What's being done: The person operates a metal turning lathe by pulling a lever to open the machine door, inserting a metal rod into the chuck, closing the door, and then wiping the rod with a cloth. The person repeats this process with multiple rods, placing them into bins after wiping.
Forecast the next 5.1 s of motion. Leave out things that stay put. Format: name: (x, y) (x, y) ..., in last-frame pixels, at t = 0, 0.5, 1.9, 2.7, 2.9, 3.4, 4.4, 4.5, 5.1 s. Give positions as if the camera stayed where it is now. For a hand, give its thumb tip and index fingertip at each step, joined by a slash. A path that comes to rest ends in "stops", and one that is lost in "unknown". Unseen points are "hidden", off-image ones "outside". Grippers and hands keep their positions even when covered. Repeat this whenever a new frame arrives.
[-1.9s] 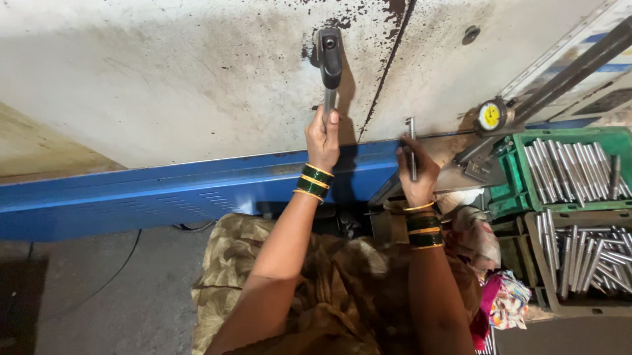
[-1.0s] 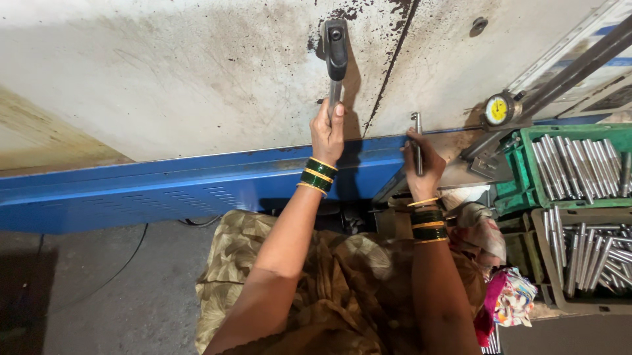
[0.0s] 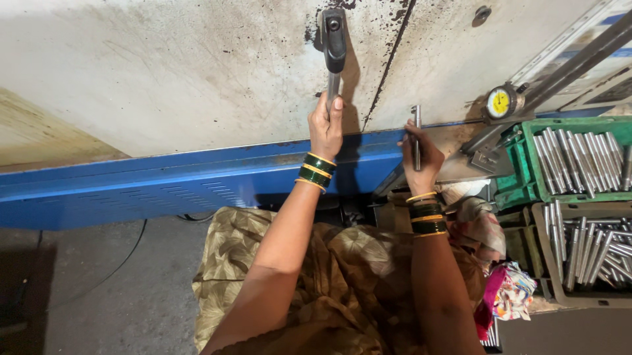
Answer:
white sliding lathe door with handle: (229, 69) (230, 69) (233, 72) (231, 70) (229, 67) (211, 54) (100, 56) (75, 58) outside
steel rod: (417, 138) (416, 138) (418, 139) (421, 137) (418, 137) (392, 160) (384, 178) (383, 179) (319, 141)
left hand: (338, 99)/(340, 103) (338, 98)/(340, 104) (338, 101)/(341, 104) (337, 99)/(340, 104) (338, 98)/(340, 103) (338, 100)/(339, 103) (264, 111)/(268, 114) (249, 113)/(254, 117) (143, 125)/(160, 131)
right hand: (407, 137)/(409, 125) (407, 139)/(408, 128) (404, 140)/(410, 126) (405, 139)/(409, 124) (402, 140)/(408, 125) (384, 160)/(382, 148) (373, 175)/(373, 164) (372, 175)/(373, 168) (310, 139)/(311, 142)

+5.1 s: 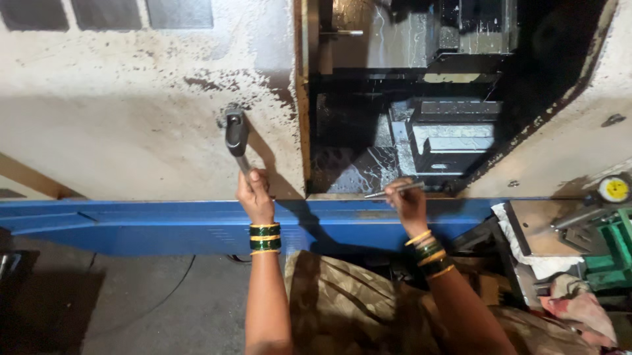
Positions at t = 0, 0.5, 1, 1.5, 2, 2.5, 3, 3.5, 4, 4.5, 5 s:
white sliding lathe door with handle: (143, 104) (138, 85) (149, 73) (164, 63) (153, 67) (139, 70) (140, 71) (137, 69) (144, 70) stops
steel rod: (395, 190) (372, 116) (369, 60) (362, 51) (390, 62) (364, 68) (356, 50) (350, 36) (342, 37) (339, 33) (337, 37)
steel rod: (349, 34) (349, 34) (349, 34) (354, 35) (372, 53) (370, 69) (377, 67) (358, 56) (354, 70) (349, 61) (348, 65)
left hand: (254, 171)/(263, 175) (223, 166)/(233, 170) (223, 167)/(232, 172) (216, 170)/(225, 178) (214, 170)/(225, 176) (215, 168)/(225, 173) (216, 166)/(225, 171) (216, 168)/(224, 173) (216, 167)/(224, 173) (213, 166)/(221, 171) (211, 169)/(219, 172)
right hand: (386, 187)/(387, 190) (379, 104)/(369, 113) (365, 50)/(364, 55) (355, 41)/(355, 56) (400, 49)/(392, 59) (364, 56)/(362, 75) (383, 44)/(374, 61) (358, 30)/(357, 51) (343, 70)/(367, 44) (339, 74)/(365, 37) (337, 79)/(362, 44)

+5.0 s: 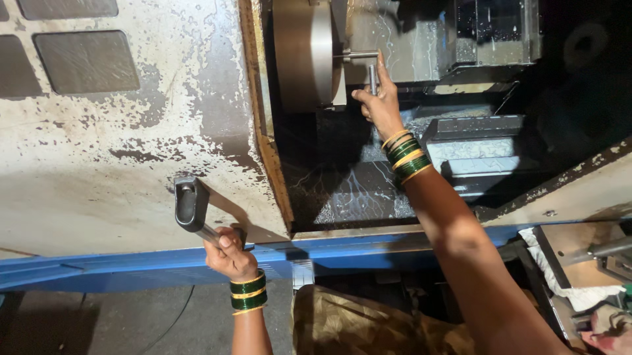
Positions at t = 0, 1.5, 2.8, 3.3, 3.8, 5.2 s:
white sliding lathe door with handle: (123, 128) (106, 121) (314, 97) (315, 95) (317, 100) (343, 147)
steel rod: (360, 55) (367, 72) hidden hidden hidden hidden
steel rod: (373, 87) (507, 166) hidden hidden hidden (571, 286)
left hand: (222, 236)/(230, 231) (247, 211)/(248, 211) (492, 216)/(485, 218) (493, 213)/(484, 217) (495, 210)/(484, 215) (491, 282)/(496, 271)
right hand: (355, 98)/(382, 53) (510, 168)/(500, 148) unknown

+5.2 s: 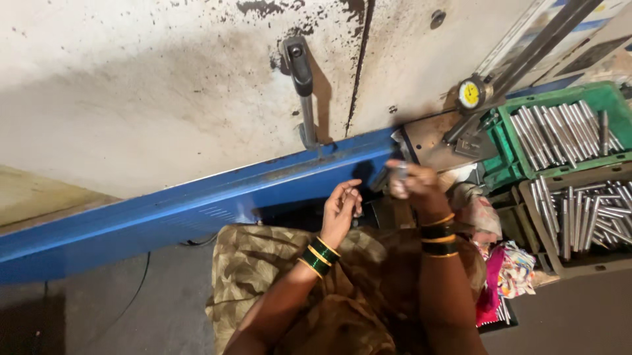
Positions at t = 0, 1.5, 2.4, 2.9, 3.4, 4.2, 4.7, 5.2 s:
steel rod: (399, 174) (352, 191) (347, 184) (393, 155) (448, 151) (389, 167) (397, 172) (389, 172)
stained beige and pink cloth: (476, 215) (476, 215) (476, 215) (476, 215) (476, 215) (476, 215) (476, 215) (456, 203)
left hand: (355, 192)/(360, 183) (352, 183)/(358, 174) (345, 183)/(351, 171) (355, 187)/(361, 174) (388, 193)/(394, 191) (386, 188)/(395, 176) (390, 188)/(396, 190) (381, 191)/(389, 193)
right hand: (397, 176)/(383, 166) (349, 178)/(351, 164) (350, 182)/(351, 173) (385, 155)/(391, 151) (441, 146)/(453, 151) (387, 174)/(386, 168) (411, 165)/(421, 154) (461, 192)/(471, 195)

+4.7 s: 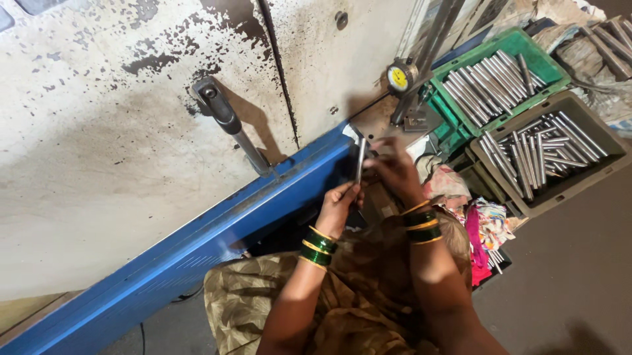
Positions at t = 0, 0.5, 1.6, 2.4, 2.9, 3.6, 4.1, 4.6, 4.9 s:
steel rod: (359, 168) (351, 171) (374, 195) (346, 201) (346, 190) (307, 195) (296, 202) (291, 207) (286, 212)
stained beige and pink cloth: (444, 185) (426, 176) (382, 161) (349, 169) (350, 170) (328, 209) (319, 208) (319, 211) (315, 219)
left hand: (357, 186)/(365, 186) (349, 192)/(358, 191) (366, 216)/(371, 219) (354, 204)/(348, 190) (350, 200)/(344, 184) (311, 194)/(315, 195) (294, 196)/(306, 199) (270, 197)/(283, 197) (260, 200)/(274, 204)
right hand: (369, 159)/(375, 145) (427, 164)/(438, 163) (402, 139)/(387, 146) (347, 167)/(343, 159) (342, 168)/(339, 167) (317, 198)/(319, 208) (309, 216)/(306, 211) (311, 222)/(313, 213) (309, 237)/(309, 226)

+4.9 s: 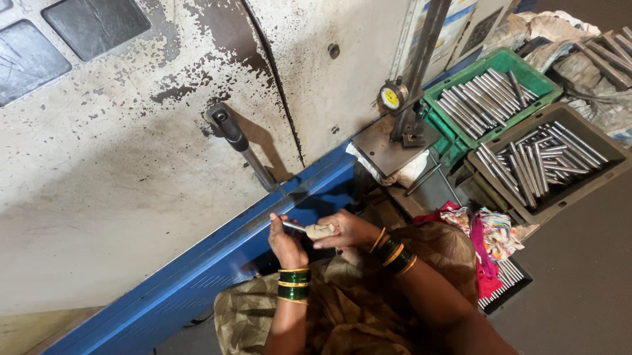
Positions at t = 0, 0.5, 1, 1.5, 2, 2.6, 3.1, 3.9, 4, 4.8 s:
steel rod: (295, 227) (296, 244) (316, 225) (314, 232) (342, 199) (392, 153) (396, 149) (394, 137) (393, 136) (392, 132)
stained beige and pink cloth: (323, 232) (325, 241) (333, 225) (392, 177) (451, 198) stops
left hand: (270, 216)/(284, 220) (272, 215)/(288, 215) (318, 217)/(302, 196) (323, 225)/(305, 198) (352, 191)/(345, 171) (390, 162)/(380, 148) (396, 150)/(394, 142) (393, 127)/(392, 122) stops
right hand: (318, 249)/(318, 239) (324, 254)/(321, 247) (325, 227)/(325, 229) (380, 178)/(390, 163) (359, 217)/(353, 192) (392, 162)/(393, 149) (394, 160)/(394, 152) (392, 137)/(394, 131) (390, 138)/(394, 133) (388, 133)/(391, 130)

